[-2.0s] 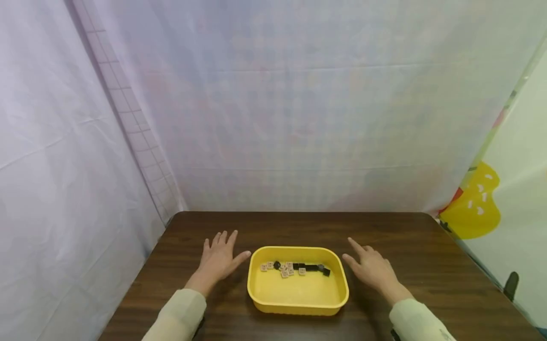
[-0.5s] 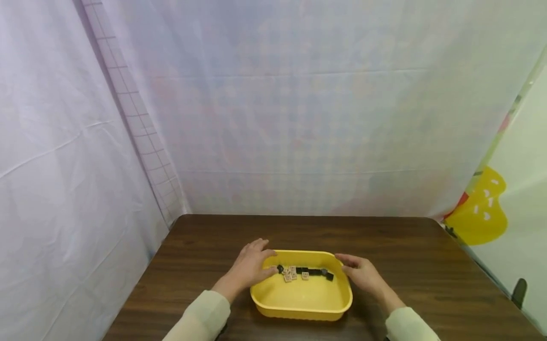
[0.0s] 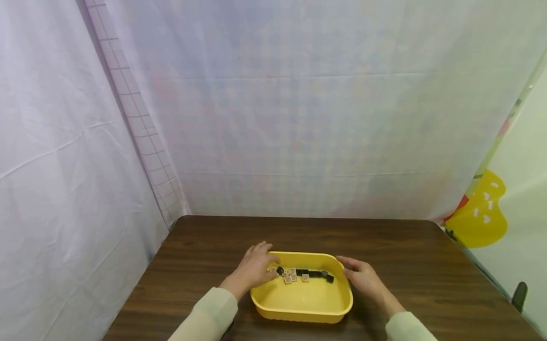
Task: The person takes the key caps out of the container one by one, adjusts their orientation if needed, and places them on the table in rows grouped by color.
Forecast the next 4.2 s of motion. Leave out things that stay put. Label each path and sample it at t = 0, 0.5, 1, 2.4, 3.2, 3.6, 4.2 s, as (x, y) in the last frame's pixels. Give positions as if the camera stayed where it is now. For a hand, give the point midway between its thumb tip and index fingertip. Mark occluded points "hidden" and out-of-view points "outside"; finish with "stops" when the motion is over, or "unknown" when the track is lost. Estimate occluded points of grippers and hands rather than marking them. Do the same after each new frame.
black keycap: (280, 271) (280, 271) (280, 271) (252, 248) (235, 268) stops
left hand: (287, 266) (288, 266) (289, 268) (260, 247) (243, 266) (243, 266) (253, 251)

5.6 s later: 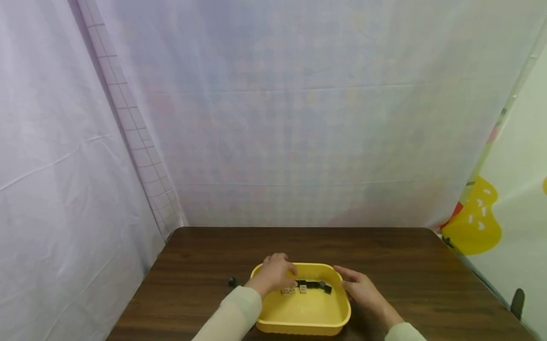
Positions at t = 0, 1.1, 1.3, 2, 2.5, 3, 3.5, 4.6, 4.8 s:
black keycap: (297, 283) (296, 285) (296, 285) (295, 267) (294, 272) (294, 271) (284, 260) (226, 263) (224, 271)
left hand: (304, 277) (305, 283) (305, 283) (305, 266) (302, 270) (303, 266) (295, 258) (238, 262) (234, 268)

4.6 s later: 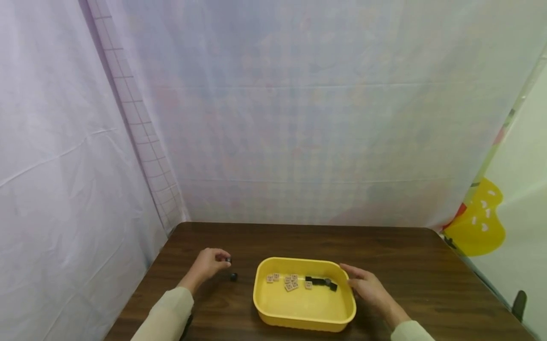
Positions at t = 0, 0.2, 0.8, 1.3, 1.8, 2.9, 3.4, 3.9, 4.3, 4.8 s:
black keycap: (228, 260) (226, 267) (228, 276) stops
left hand: (239, 258) (236, 265) (237, 275) (238, 271) (259, 248) (321, 272) (320, 280) (313, 279) (316, 283) (315, 276)

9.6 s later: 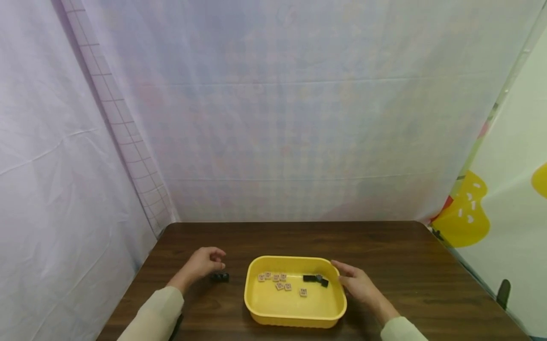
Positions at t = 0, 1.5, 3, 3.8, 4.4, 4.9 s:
left hand: (234, 258) (313, 270) (313, 284) (306, 270) (310, 276) (312, 281)

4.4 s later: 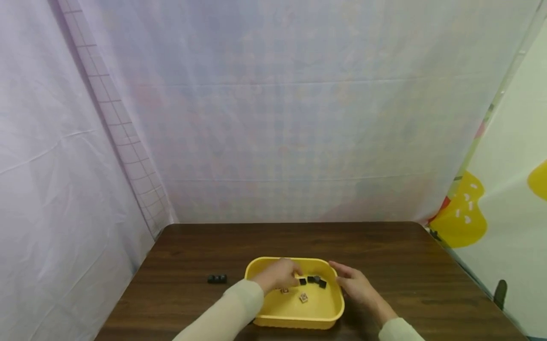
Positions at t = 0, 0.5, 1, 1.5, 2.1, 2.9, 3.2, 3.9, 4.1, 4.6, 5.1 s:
black keycap: (303, 281) (303, 285) (302, 278) (292, 269) (281, 261) (246, 249) (224, 251) (202, 276) stops
left hand: (308, 276) (310, 281) (308, 276) (302, 269) (291, 259) (258, 247) (235, 251) (212, 275) stops

